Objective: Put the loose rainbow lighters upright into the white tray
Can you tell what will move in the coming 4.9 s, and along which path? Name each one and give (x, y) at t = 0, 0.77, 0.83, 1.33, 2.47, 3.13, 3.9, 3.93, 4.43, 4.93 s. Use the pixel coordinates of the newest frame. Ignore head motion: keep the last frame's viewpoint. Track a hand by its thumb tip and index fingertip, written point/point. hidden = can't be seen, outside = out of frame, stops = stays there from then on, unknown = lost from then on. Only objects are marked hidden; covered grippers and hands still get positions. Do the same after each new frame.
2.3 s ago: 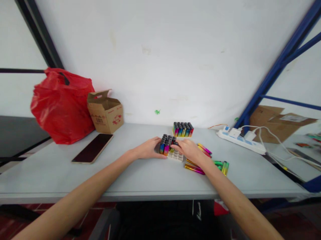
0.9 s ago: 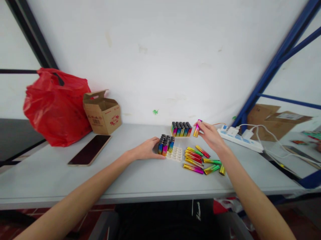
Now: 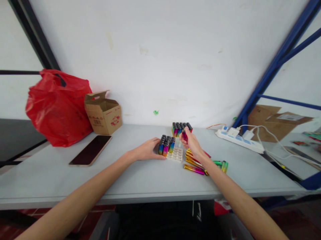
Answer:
magenta-gold lighter: (185, 136) (172, 149) (172, 148) (171, 149) (171, 149) (171, 149) (171, 149) (171, 149) (171, 149) hidden
green-gold lighter: hidden hidden hidden hidden (191, 132) (188, 134) (187, 139) (187, 139) (176, 152) (171, 152)
right hand: (183, 127)/(181, 140) (169, 147)/(174, 151) (169, 148)/(174, 151) (174, 142)/(180, 150) (188, 128)/(190, 131) (181, 131)/(186, 140) (181, 135)/(186, 143) (181, 135)/(186, 143) (173, 144)/(180, 151) (169, 152)/(175, 156)

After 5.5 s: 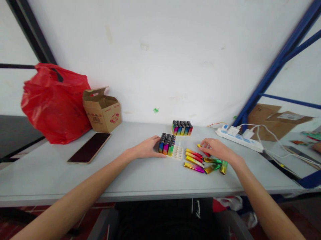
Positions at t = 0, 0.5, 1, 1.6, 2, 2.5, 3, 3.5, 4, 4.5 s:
red-gold lighter: (204, 150) (192, 129) (189, 132) (186, 134) (181, 140) (178, 141) stops
red-gold lighter: (194, 153) (194, 153) (194, 153) (194, 153) (194, 153) (194, 153) (194, 153) (195, 147) (194, 130) (187, 136)
right hand: (199, 147)/(201, 148) (191, 127)/(191, 130) (186, 127)/(188, 136) (181, 132)/(183, 140) (176, 137)/(182, 144) (177, 141)/(178, 142) (195, 152)/(195, 151) (194, 147)/(195, 149) (190, 124)/(189, 128) (179, 132)/(186, 142)

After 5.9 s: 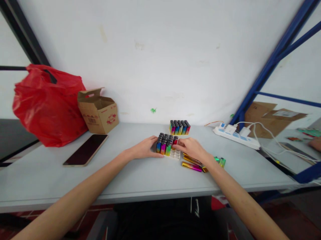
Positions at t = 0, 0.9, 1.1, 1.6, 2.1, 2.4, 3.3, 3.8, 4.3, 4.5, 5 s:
red-gold lighter: (191, 157) (197, 140) (196, 133) (189, 136) (186, 138) (177, 145) (174, 146) stops
green-gold lighter: (222, 163) (222, 163) (222, 163) (222, 163) (222, 163) (222, 163) (222, 163) (219, 156) (211, 150) (210, 150) (213, 141)
green-gold lighter: (205, 169) (205, 169) (205, 169) (205, 169) (205, 169) (205, 169) (205, 169) (203, 162) (202, 153) stops
silver-gold lighter: (192, 161) (192, 161) (192, 161) (192, 161) (192, 161) (192, 161) (192, 161) (188, 154) (188, 149) stops
magenta-gold lighter: (192, 167) (192, 167) (192, 167) (192, 167) (192, 167) (192, 167) (192, 167) (189, 159) (188, 153) stops
right hand: (173, 145)/(180, 149) (196, 135)/(196, 137) (195, 126)/(195, 129) (182, 131)/(188, 142) (180, 135)/(183, 142) (174, 142)/(181, 149) (189, 147)/(189, 146) (195, 163)/(190, 152) (205, 146)/(201, 140) (208, 148)/(207, 142) (208, 141)/(211, 131)

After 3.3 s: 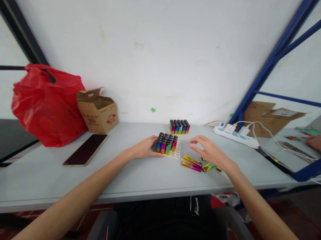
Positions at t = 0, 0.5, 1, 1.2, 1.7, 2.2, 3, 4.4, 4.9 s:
green-gold lighter: (219, 168) (217, 155) (210, 149) (209, 149) (212, 141) (192, 129) (188, 136) (173, 148) (173, 148)
green-gold lighter: (208, 167) (203, 162) (202, 153) (202, 153) (202, 153) (202, 153) hidden (203, 153) (202, 136)
silver-gold lighter: (192, 160) (188, 154) (188, 148) stops
magenta-gold lighter: (192, 165) (189, 158) (188, 152) stops
right hand: (189, 146)/(188, 146) (195, 163)/(190, 152) (205, 146)/(200, 139) (208, 147)/(207, 141) (208, 141)/(210, 130) (186, 125)/(188, 130) (183, 135)/(184, 141) (201, 148)/(204, 144) (197, 132)/(197, 135)

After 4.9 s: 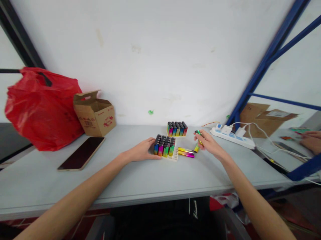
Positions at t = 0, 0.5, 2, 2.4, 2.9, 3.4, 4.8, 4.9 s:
green-gold lighter: (199, 137) (186, 141) (171, 152) stops
green-gold lighter: (197, 148) (197, 148) (198, 146) (198, 138) (193, 136) (190, 136) (178, 143) (177, 143)
right hand: (195, 134)/(194, 137) (179, 138)/(187, 148) (194, 141)/(198, 140) (194, 139)/(194, 140) (187, 132)/(192, 142) (187, 134)/(186, 140) (176, 143)/(179, 146) (174, 146)/(178, 148)

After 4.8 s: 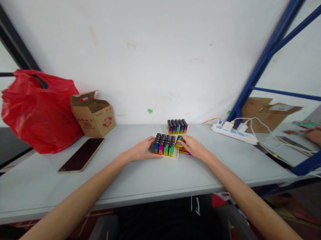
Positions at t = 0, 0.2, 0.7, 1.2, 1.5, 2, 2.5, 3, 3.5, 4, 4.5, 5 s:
silver-gold lighter: (184, 148) (184, 148) (186, 148) (189, 139) (193, 134) (192, 136) (189, 135) (180, 143) (177, 143) stops
magenta-gold lighter: (186, 152) (186, 152) (186, 152) (186, 152) (186, 152) (186, 152) (186, 152) (186, 152) (187, 149) (188, 147) (192, 140) (193, 138)
right hand: (177, 141)/(180, 144) (175, 144)/(179, 147) (185, 146)/(186, 148) (188, 139)/(189, 140) (192, 129)/(192, 135) (185, 133)/(194, 143) (186, 134)/(187, 141) (178, 142)/(183, 147) (175, 147)/(182, 150) (185, 149)/(187, 149) (188, 134)/(191, 141) (186, 135)/(193, 144)

